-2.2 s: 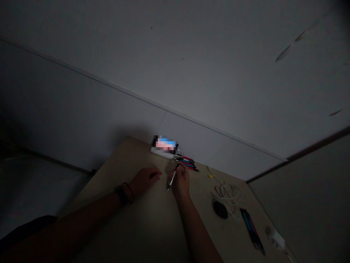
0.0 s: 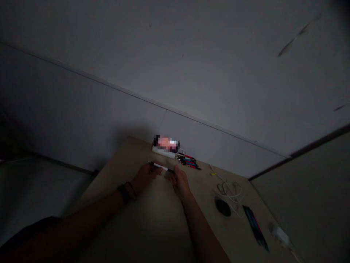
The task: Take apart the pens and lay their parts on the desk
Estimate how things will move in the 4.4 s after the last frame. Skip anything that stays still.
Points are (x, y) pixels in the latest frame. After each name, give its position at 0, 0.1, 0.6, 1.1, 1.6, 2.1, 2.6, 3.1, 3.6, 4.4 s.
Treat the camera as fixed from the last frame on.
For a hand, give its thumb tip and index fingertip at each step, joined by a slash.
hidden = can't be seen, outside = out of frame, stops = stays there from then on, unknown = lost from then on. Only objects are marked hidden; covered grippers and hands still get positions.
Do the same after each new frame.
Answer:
white pen with black grip: (162, 167) (163, 167) (162, 166) (162, 166) (162, 167) (162, 168) (161, 168) (157, 165) (152, 163) (151, 162)
left hand: (163, 169)/(163, 168) (163, 168)/(161, 169) (161, 166)/(158, 167) (160, 164)/(158, 166) (163, 168)/(158, 169) (162, 168)/(157, 173) (162, 166)/(154, 173) (162, 167)/(158, 171) (164, 168)/(162, 170) (163, 166)/(156, 175)
right hand: (176, 165)/(175, 181) (177, 165)/(175, 181) (178, 165)/(176, 179) (175, 165)/(176, 180) (176, 165)/(175, 178) (176, 164)/(175, 178) (175, 165)/(173, 178) (170, 167)/(167, 179) (168, 169)/(161, 176) (163, 169)/(161, 176)

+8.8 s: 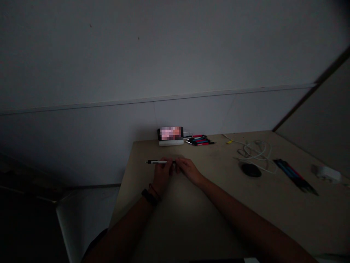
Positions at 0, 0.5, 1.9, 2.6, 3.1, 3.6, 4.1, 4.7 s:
right hand: (176, 158)/(177, 171) (175, 159)/(177, 172) (175, 159)/(177, 170) (175, 158)/(173, 159) (191, 153)/(191, 153) (186, 156)/(186, 156) (187, 158)/(185, 158) (185, 156)/(185, 150)

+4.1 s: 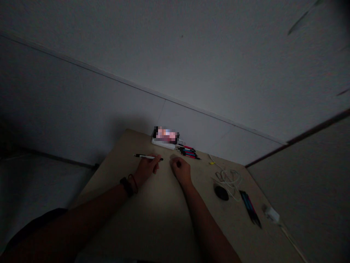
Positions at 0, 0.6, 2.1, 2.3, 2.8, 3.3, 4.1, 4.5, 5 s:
white pen with black grip: (148, 157) (149, 157) (154, 160) (158, 159) (165, 163) stops
left hand: (161, 156)/(159, 164) (161, 156)/(159, 163) (165, 161)/(161, 170) (163, 157)/(160, 165) (167, 165)/(163, 166) (165, 168)/(163, 165) (166, 167)/(161, 173) (169, 165)/(165, 175) (165, 164)/(161, 171)
right hand: (174, 163)/(172, 162) (172, 160)/(174, 155) (167, 160)/(166, 173) (171, 158)/(170, 170) (176, 155)/(176, 168) (169, 157)/(171, 172) stops

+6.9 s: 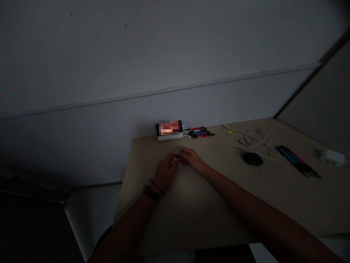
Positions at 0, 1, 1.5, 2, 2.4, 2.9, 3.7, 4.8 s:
black pen top section: hidden hidden hidden (196, 143) (184, 150) (182, 154) (181, 150) (175, 151)
thin white ink refill: hidden hidden hidden (167, 153) (152, 161) (152, 163) (148, 162) (158, 156)
left hand: (179, 159)/(179, 159) (176, 158)/(177, 167) (178, 159)/(179, 162) (174, 158)/(175, 162) (172, 156)/(174, 162) stops
right hand: (175, 152)/(180, 160) (176, 155)/(179, 159) (178, 149)/(182, 157) (190, 141)/(189, 142) (184, 153)/(180, 148) (178, 155)/(175, 148) (185, 152)/(183, 144) (184, 148)/(181, 145)

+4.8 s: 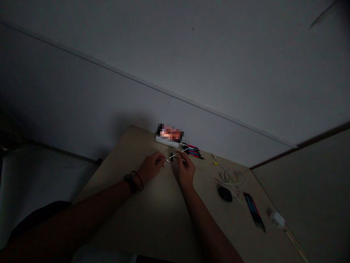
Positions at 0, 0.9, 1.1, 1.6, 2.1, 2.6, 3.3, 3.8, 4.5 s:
white pen with black grip: (159, 161) (164, 157) (165, 157) (167, 162) stops
thin white ink refill: (178, 153) (167, 169) stops
left hand: (166, 160)/(165, 163) (162, 150)/(157, 152) (162, 151)/(158, 152) (170, 165)/(166, 165) (168, 164)/(168, 167) (170, 168)/(164, 173) stops
right hand: (179, 157)/(177, 153) (172, 159)/(170, 161) (167, 161)/(167, 161) (175, 156)/(174, 158) (174, 156)/(177, 152) (178, 155)/(185, 154) (177, 156)/(180, 154) (177, 156)/(181, 154) (178, 155)/(184, 154)

